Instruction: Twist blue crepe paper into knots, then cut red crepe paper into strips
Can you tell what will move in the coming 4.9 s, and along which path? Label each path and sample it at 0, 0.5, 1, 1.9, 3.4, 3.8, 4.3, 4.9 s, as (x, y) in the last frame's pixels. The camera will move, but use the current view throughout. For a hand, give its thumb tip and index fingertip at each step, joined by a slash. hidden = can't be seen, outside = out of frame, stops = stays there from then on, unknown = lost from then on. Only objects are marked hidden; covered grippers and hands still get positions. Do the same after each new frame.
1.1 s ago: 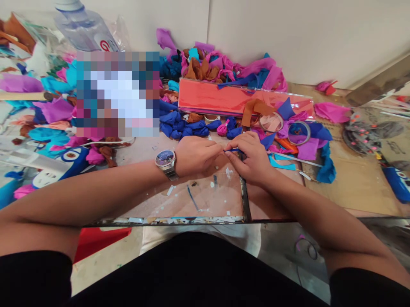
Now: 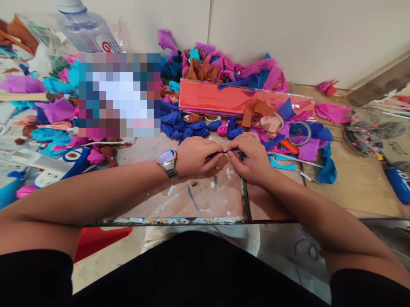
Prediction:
left hand: (222, 156)/(221, 155) (221, 159)/(220, 157) (221, 157)/(216, 160) (227, 155)/(219, 162) (228, 151)/(219, 161) (225, 154)/(222, 156) (222, 151)/(218, 152) (223, 155)/(218, 154)

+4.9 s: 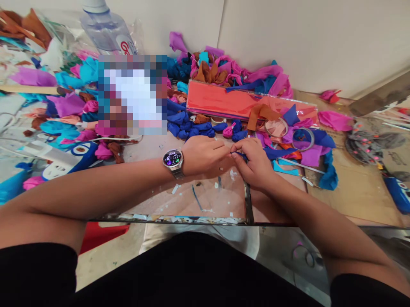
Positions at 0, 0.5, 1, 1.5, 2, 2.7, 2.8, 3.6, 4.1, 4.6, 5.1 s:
left hand: (228, 156)/(223, 156) (227, 155)/(226, 155) (227, 156)/(225, 155) (226, 154)/(223, 156) (227, 156)/(223, 158) (227, 156)/(224, 160) (227, 156)/(224, 161) (232, 155)/(223, 163) (232, 153)/(221, 163) (230, 155)/(219, 164) (230, 154)/(224, 161)

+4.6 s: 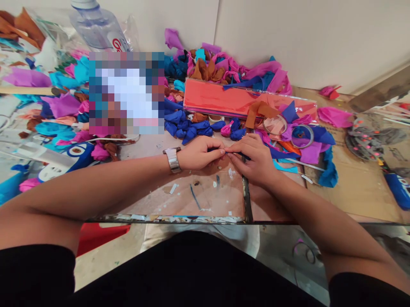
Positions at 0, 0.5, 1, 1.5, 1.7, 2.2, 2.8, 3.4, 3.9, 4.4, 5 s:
left hand: (228, 153)/(217, 163) (228, 152)/(222, 160) (228, 154)/(221, 161) (228, 154)/(220, 162) (227, 154)/(220, 162) (227, 154)/(221, 163) (227, 154)/(220, 162) (229, 153)/(224, 160) (228, 154)/(225, 157) (227, 154)/(226, 155) (227, 155)/(221, 161)

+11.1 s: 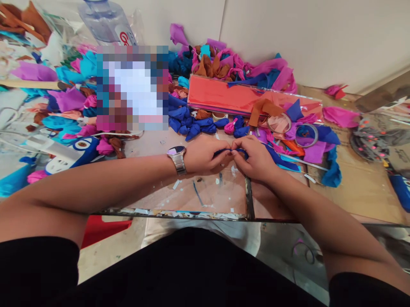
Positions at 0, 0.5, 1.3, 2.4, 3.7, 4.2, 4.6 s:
left hand: (230, 153)/(226, 156) (231, 149)/(223, 160) (231, 149)/(229, 152) (233, 148)/(227, 151) (231, 151)/(229, 154) (236, 148)/(225, 158) (236, 149)/(226, 156)

